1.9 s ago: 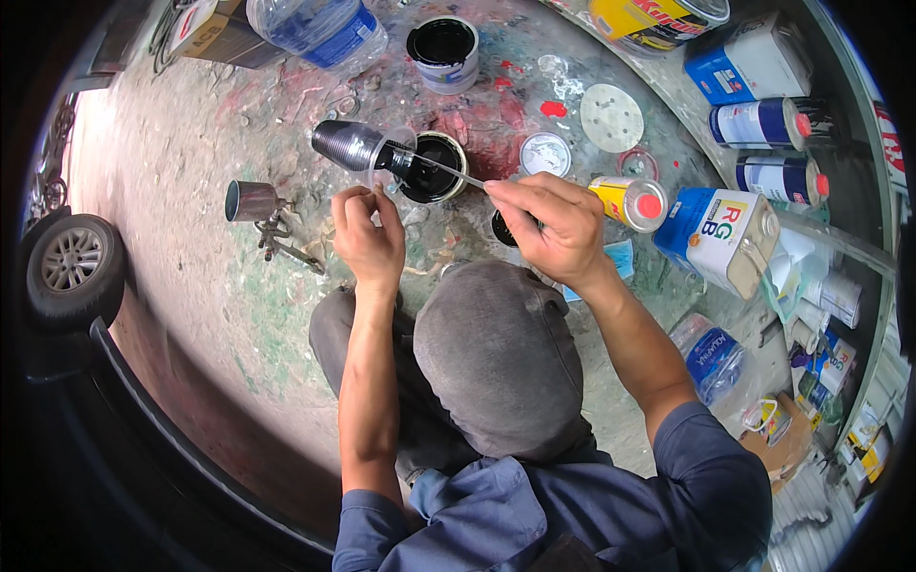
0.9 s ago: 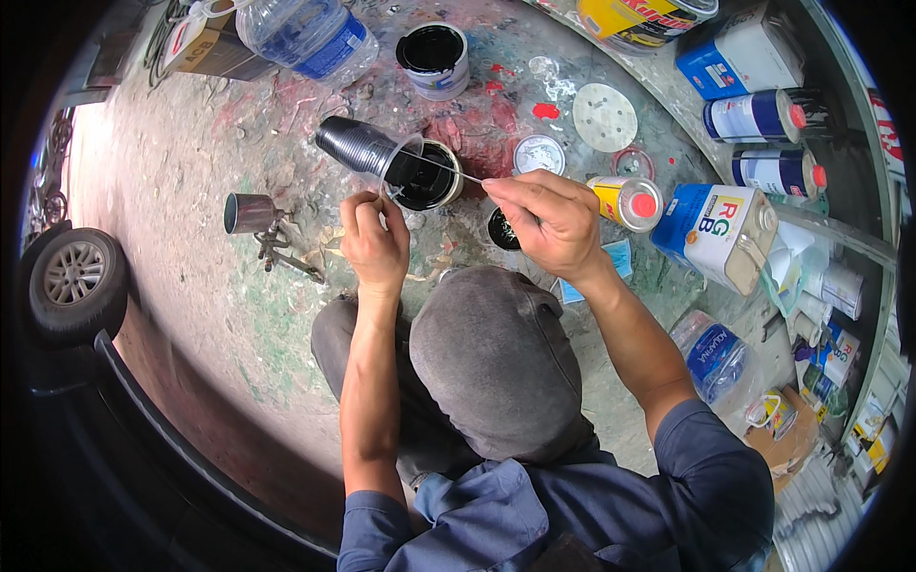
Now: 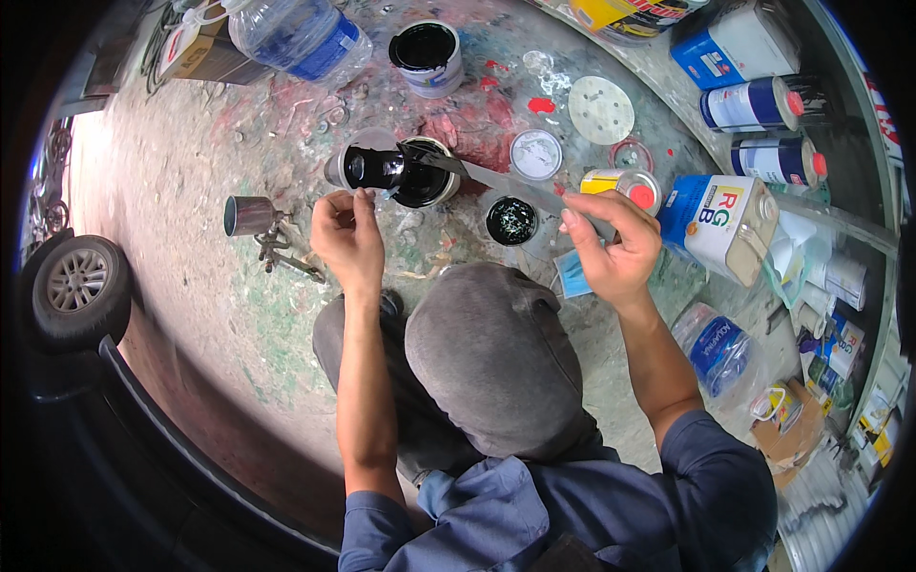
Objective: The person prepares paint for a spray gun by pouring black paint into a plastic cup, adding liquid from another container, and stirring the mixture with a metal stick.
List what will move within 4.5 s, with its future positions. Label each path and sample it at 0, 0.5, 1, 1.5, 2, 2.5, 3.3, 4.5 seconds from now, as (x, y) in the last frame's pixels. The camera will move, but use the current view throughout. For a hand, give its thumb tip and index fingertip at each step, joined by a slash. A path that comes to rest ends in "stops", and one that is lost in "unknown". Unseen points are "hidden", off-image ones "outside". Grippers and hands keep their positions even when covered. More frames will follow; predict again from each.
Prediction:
clear plastic mixing cup: (366, 164) (356, 167) (374, 163) (369, 171) (316, 186) (345, 181) (316, 209) (316, 217)
flat metal stirring stick: (501, 182) (497, 201) (463, 199) (464, 175) (499, 175) (450, 173) (310, 172) (302, 183)
round metal can lid: (535, 154) (535, 154) (535, 154) (535, 154) (535, 154) (535, 154) (535, 154) (460, 151)
left hand: (359, 191)/(355, 201) (340, 192)/(340, 202) (371, 189)/(363, 206) (366, 198)/(358, 213) (296, 217)/(300, 220) (324, 207)/(327, 214) (304, 240)/(308, 243) (305, 246)/(308, 247)
right hand: (570, 214)/(571, 200) (548, 226)/(544, 213) (526, 226)/(510, 215) (530, 204)/(517, 194) (551, 193)/(543, 181) (532, 184)/(521, 171) (475, 196)/(467, 138) (466, 176)/(462, 122)

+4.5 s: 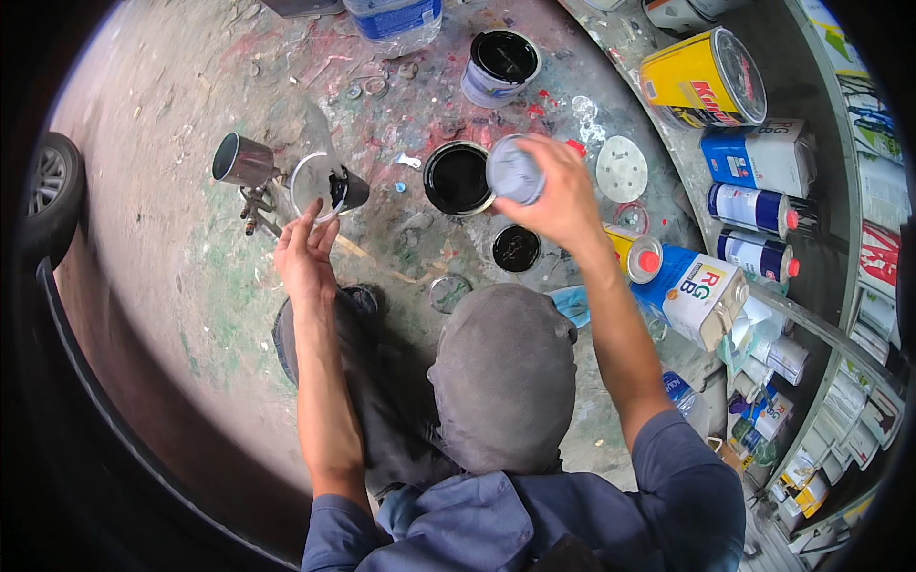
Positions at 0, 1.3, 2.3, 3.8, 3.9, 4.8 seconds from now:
clear plastic mixing cup: (326, 187) (323, 188) (331, 197) (352, 192) stops
flat metal stirring stick: (323, 144) (321, 140) (340, 162) (379, 156) (380, 158) (392, 154)
white and orange paint can: (459, 179) (469, 183) (639, 22) stops
round metal can lid: (515, 172) (464, 175) (648, 8) (661, 9) stops
open lavender-white can of black paint: (501, 67) (501, 67) (501, 67) (505, 137) (506, 143) (535, 134)
left hand: (305, 215)/(307, 218) (302, 219)/(304, 222) (310, 223)/(314, 230) (330, 220)/(332, 223) (331, 219)/(333, 223) (336, 215)/(340, 217)
right hand: (508, 197)/(524, 144) (486, 222)/(503, 149) (610, 19)/(673, 32) (487, 162)/(538, 119) (487, 172)/(538, 128) (527, 162)/(571, 122)

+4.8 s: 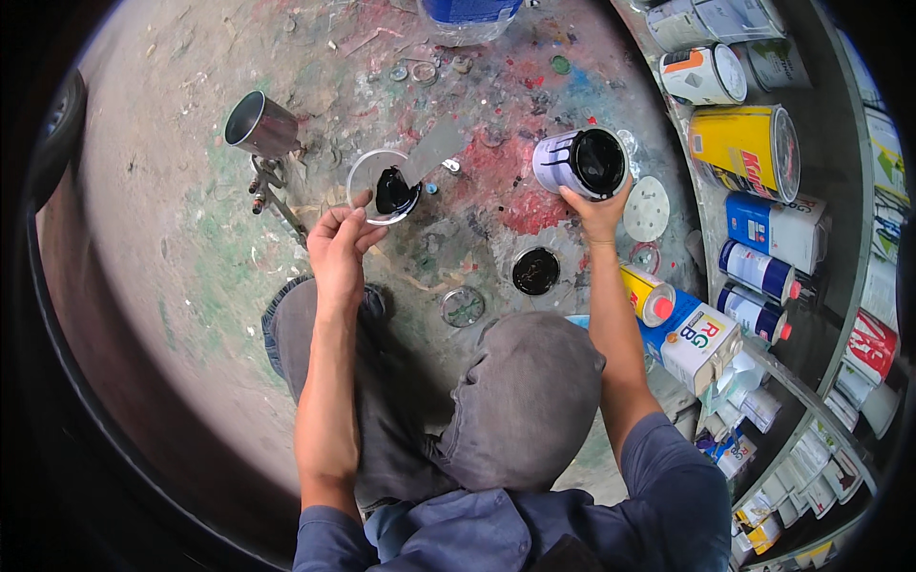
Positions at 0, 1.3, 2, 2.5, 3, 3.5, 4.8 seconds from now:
clear plastic mixing cup: (385, 187) (438, 196) (470, 197) (500, 192) (519, 179) (516, 164) (510, 166)
flat metal stirring stick: (431, 153) (493, 194) (532, 244) (588, 259) (660, 230) (626, 184) (625, 183)
left hand: (357, 209)/(361, 211) (412, 209)/(411, 218) (442, 198)/(439, 207) (468, 193)/(467, 202) (493, 177)/(490, 187) (487, 166)/(484, 177) (478, 170)/(476, 181)
right hand: (563, 187)/(613, 156) (510, 199)/(519, 170) (575, 265)/(572, 250) (622, 280)/(624, 267) (710, 259)/(703, 239) (648, 203)/(649, 189) (661, 184)/(656, 178)

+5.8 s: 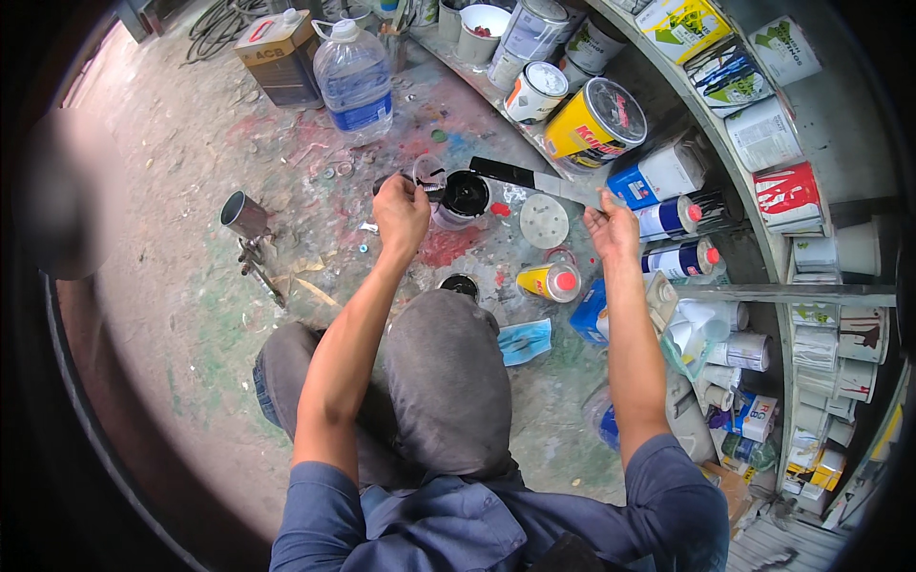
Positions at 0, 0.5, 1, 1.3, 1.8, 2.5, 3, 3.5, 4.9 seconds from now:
clear plastic mixing cup: (418, 183) (432, 179) (403, 207) (408, 218) (388, 218) (377, 221) (380, 216) (387, 214) (390, 195)
flat metal stirring stick: (535, 180) (479, 165) (408, 177) (387, 190) (353, 186) (338, 196) (350, 192) (361, 187) (362, 163)
open lavender-white can of black paint: (462, 199) (462, 199) (462, 199) (462, 199) (462, 199) (455, 191) (419, 179) (398, 176) (419, 171)
left hand: (419, 187)/(410, 194) (411, 189)/(408, 198) (382, 218)/(380, 223) (386, 223)/(385, 229) (366, 227)/(365, 232) (358, 236)/(360, 238) (365, 231)/(366, 235) (373, 228)/(373, 234) (373, 216)/(374, 220)
right hand: (603, 191)/(598, 190) (507, 151)/(505, 142) (426, 177)/(422, 152) (395, 170)/(385, 157) (499, 205)/(511, 174) (448, 222)/(482, 183) (433, 216)/(460, 162) (431, 209)/(442, 151) (446, 212)/(470, 150)

